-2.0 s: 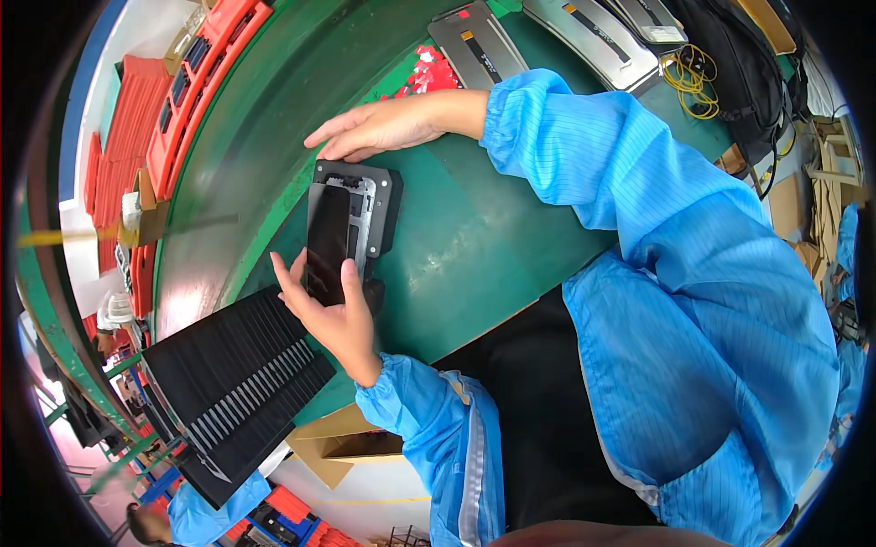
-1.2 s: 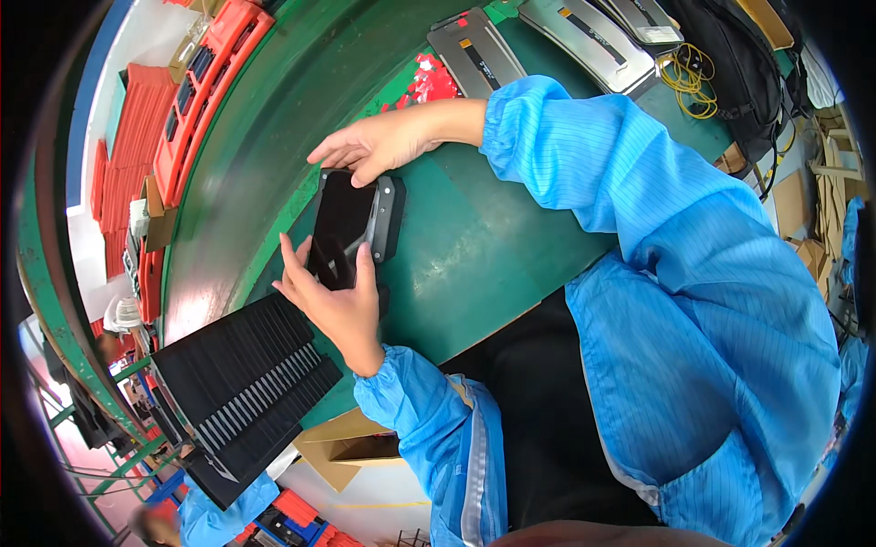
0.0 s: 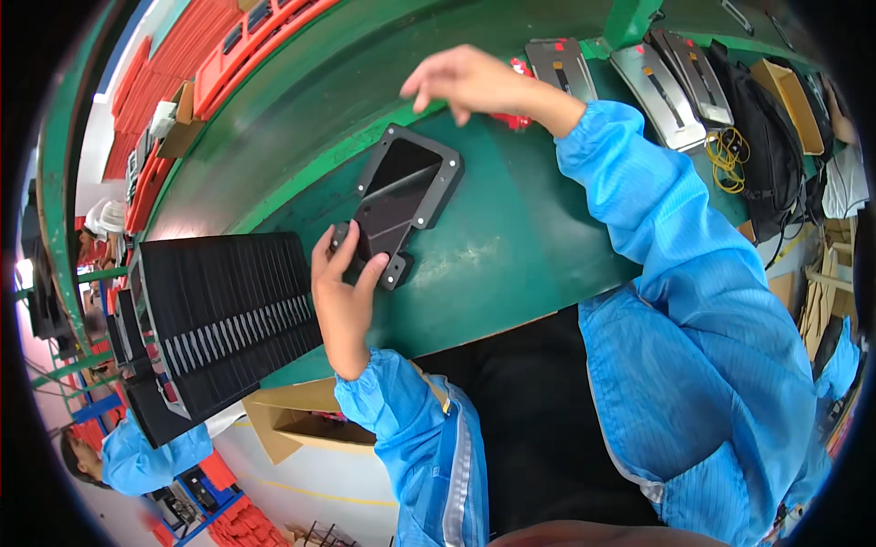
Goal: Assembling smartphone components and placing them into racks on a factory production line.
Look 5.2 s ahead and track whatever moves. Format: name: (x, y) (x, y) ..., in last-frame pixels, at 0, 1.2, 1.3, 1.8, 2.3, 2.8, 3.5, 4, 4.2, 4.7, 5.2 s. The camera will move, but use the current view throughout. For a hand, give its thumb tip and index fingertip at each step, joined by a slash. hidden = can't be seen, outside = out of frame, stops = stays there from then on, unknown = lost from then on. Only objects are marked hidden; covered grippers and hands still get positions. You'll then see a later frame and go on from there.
phone screen panel: (394, 198) (373, 183) (378, 178) (392, 201) (359, 220) (135, 322) (142, 332) stops
black phone jig: (398, 205) (380, 191) (383, 185) (398, 204) (367, 225) (144, 328) stops
silver phone midframe: hidden outside outside outside outside outside outside (460, 38) (427, 55) (401, 207) (404, 202)
thin metal tool on yellow cord: hidden (368, 235) (372, 233) (428, 245) (403, 248) outside outside stops
left hand: (380, 260)/(349, 225) (367, 258)/(339, 216) (381, 259)/(345, 217) (409, 267)/(363, 220) (388, 280)/(343, 234) (175, 388)/(146, 379) (412, 284)/(343, 234) (418, 273)/(346, 225) (422, 272)/(337, 227) (422, 272)/(363, 229) (416, 275)/(374, 233)
right hand: (428, 110)/(403, 109) (357, 241)/(399, 242) (362, 245)/(408, 251) (415, 271)/(455, 264) (380, 268)/(444, 264) outside/(368, 1) (532, 4)/outside (480, 33)/(489, 27) (461, 49)/(469, 42) (420, 183)/(416, 169) (537, 55)/(548, 46)

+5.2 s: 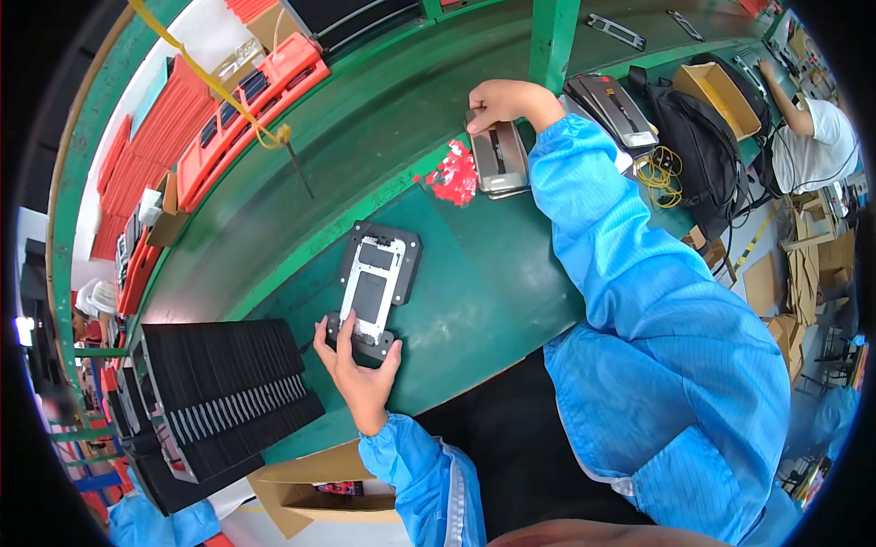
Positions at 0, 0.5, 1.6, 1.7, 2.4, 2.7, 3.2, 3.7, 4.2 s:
phone screen panel: (498, 153) (454, 200) (428, 295) (426, 293) (334, 319) (350, 292) (357, 270) (363, 267) (373, 276)
black phone jig: (372, 293) (383, 278) stops
left hand: (396, 347)/(352, 314) (431, 339)/(367, 302) (437, 311)/(448, 289) (439, 311)/(451, 289) (314, 362)/(327, 303) (360, 314)/(314, 298) (374, 287)/(320, 274) (379, 282)/(327, 268) (394, 295)/(336, 277)
right hand: (475, 127)/(484, 117) (410, 180)/(408, 171) (402, 184)/(401, 179) (410, 164)/(408, 161) (427, 318)/(410, 328) (365, 204)/(359, 208) (363, 217)/(363, 224) (368, 224)/(367, 226) (385, 248)/(369, 222)

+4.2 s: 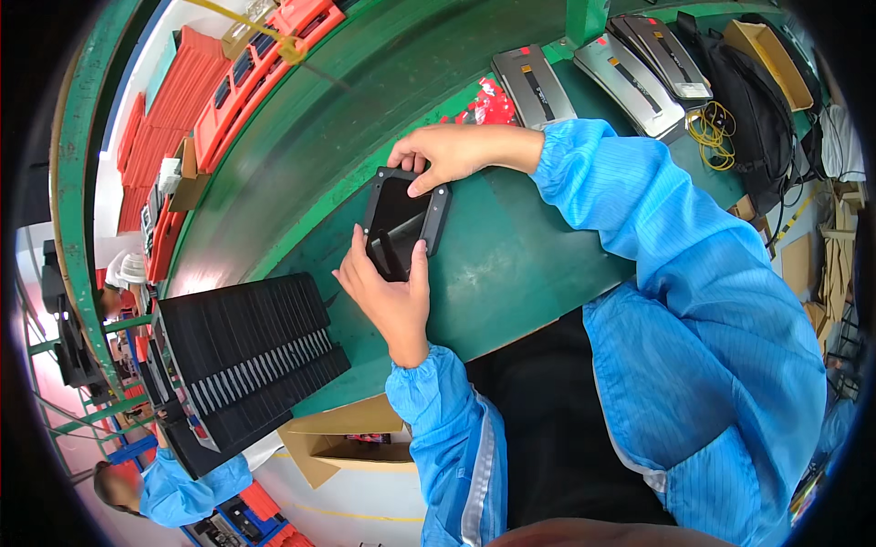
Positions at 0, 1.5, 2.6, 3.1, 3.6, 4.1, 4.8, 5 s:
phone screen panel: (398, 226) (400, 235) (371, 256) (167, 376) (167, 380) stops
black phone jig: (405, 230) (405, 230) (379, 260) (171, 380) stops
silver phone midframe: outside outside outside outside outside outside (416, 55) (377, 107)
thin metal tool on yellow cord: (309, 63) (374, 57) (436, 276) (398, 190) (294, 29) stops
left hand: (421, 246)/(358, 228) (399, 291)/(368, 268) (389, 307)/(339, 270) (202, 422)/(176, 419) (189, 422)/(170, 416) (200, 425)/(172, 427) (420, 306)/(333, 290) (435, 302)/(344, 278)
right hand: (412, 195)/(395, 167) outside/(302, 45) (416, 285)/(455, 271) (386, 228)/(422, 211) (430, 55)/(432, 45) outside (438, 33)/(444, 27) (417, 66)/(424, 61)

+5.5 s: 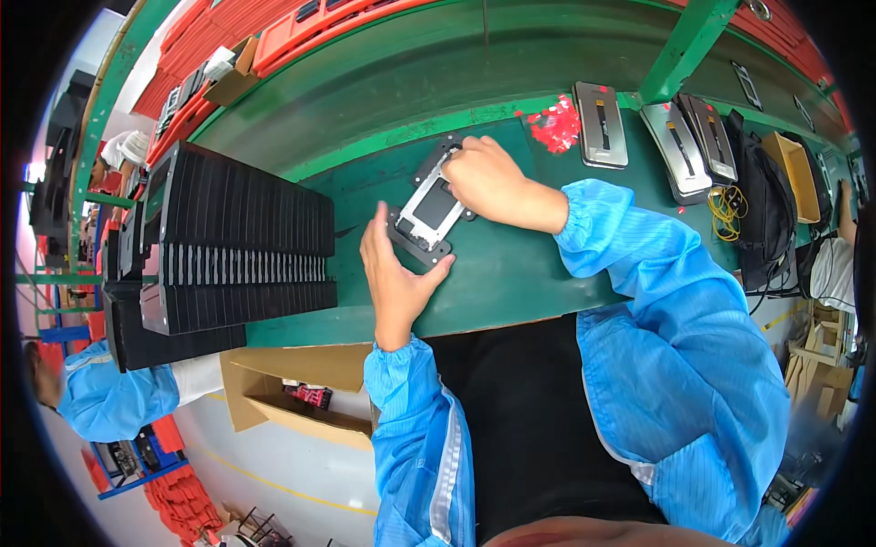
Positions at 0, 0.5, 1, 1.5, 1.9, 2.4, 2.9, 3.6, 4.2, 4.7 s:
phone screen panel: (601, 124) (603, 122) (613, 139) (609, 146) (496, 232) (450, 244) (411, 222) (432, 186) (436, 189) (437, 196)
silver phone midframe: (434, 202) (505, 178) (505, 178) (505, 178) (505, 178) (505, 178) (505, 178) (505, 178) hidden hidden
left hand: (447, 258)/(386, 205) (434, 248)/(405, 207) (491, 273)/(490, 239) (500, 273)/(506, 239) (497, 262)/(499, 215) (443, 258)/(456, 215) (368, 253)/(418, 216) (442, 206)/(397, 168) (448, 212)/(405, 171) (440, 222)/(395, 182)
right hand: (453, 188)/(460, 181) (592, 147)/(603, 119) (602, 187)/(599, 149) (612, 171)/(612, 130) (522, 297)/(509, 269) (514, 153)/(517, 156) (455, 253)/(424, 244) (464, 129)/(459, 134) (466, 162)/(461, 141) (468, 165)/(455, 144)

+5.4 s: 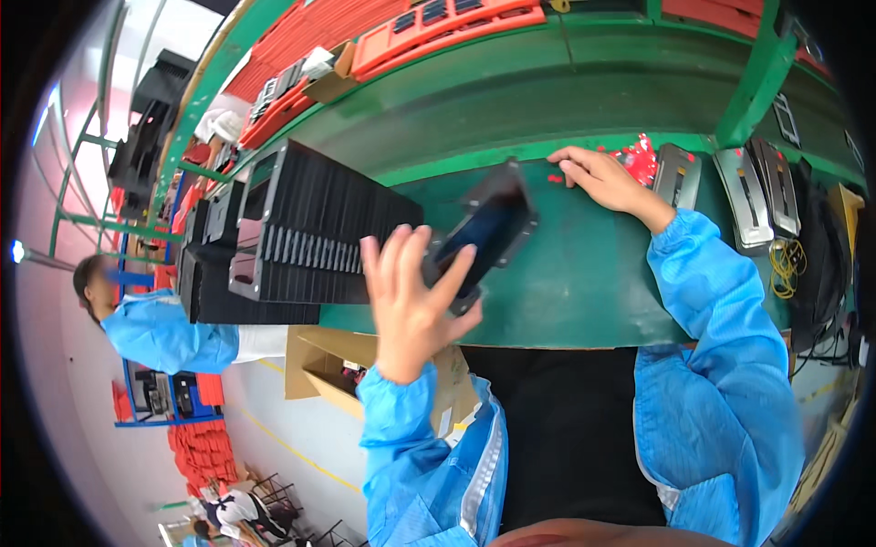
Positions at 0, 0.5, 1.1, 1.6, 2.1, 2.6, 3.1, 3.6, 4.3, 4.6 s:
phone screen panel: (482, 235) (255, 218) (272, 218) (339, 218) (325, 261) (315, 261) (271, 243) hidden hidden hidden
black phone jig: (485, 241) (260, 223) (279, 222) (347, 223) (333, 265) (322, 267) (279, 247) hidden hidden hidden
stack of black jigs with screens: (331, 230) (331, 230) (340, 230) (397, 249) (377, 271) (371, 270) (362, 262) (368, 261) (358, 261) (357, 252)
dark weight block: hidden hidden (184, 287) (184, 287) (191, 269) (185, 305) (179, 280) (256, 254) (231, 261) (240, 233)
left hand: (466, 298)/(467, 247) (267, 270)/(234, 248) (321, 290)/(311, 276) (207, 311)/(192, 314) (204, 260)/(208, 275) (174, 269)/(187, 287) (159, 239)/(181, 257) (286, 182)/(267, 235) (221, 204)/(263, 267) (242, 177)/(230, 238)
right hand: (563, 166)/(551, 161) (563, 177)/(561, 179) (534, 222)/(519, 187) (460, 317)/(457, 222) (461, 327)/(453, 232) (461, 322)/(454, 231) (448, 313)/(441, 228) (445, 313)/(437, 233) stops

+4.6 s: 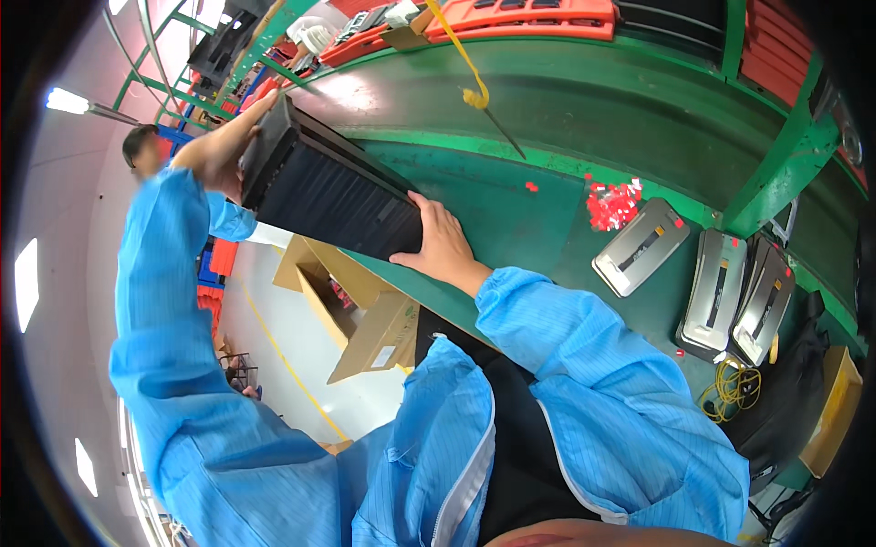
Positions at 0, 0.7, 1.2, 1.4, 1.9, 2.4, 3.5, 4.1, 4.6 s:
stack of black jigs with screens: (339, 189) (365, 195) (330, 196) (295, 204) (278, 199) (268, 187) (265, 187) (259, 180) (266, 173)
dark weight block: (268, 148) (309, 146) (267, 176) (244, 179) (234, 181) (232, 170) (226, 171) (223, 168) (225, 157)
left hand: (276, 112)/(264, 148) (327, 182)/(345, 168) (308, 257)/(293, 244) (364, 243)/(304, 247) (332, 216)/(299, 225) (332, 203)/(303, 191) (327, 189)/(321, 188) (313, 184)/(308, 179) (349, 155)/(356, 133)
right hand: (399, 257)/(414, 193) (403, 262)/(439, 191) (397, 271)/(415, 185) (364, 256)/(380, 193) (339, 232)/(341, 187) (389, 221)/(386, 194) (427, 264)/(420, 258) (435, 270)/(428, 264) (428, 272)/(426, 270)

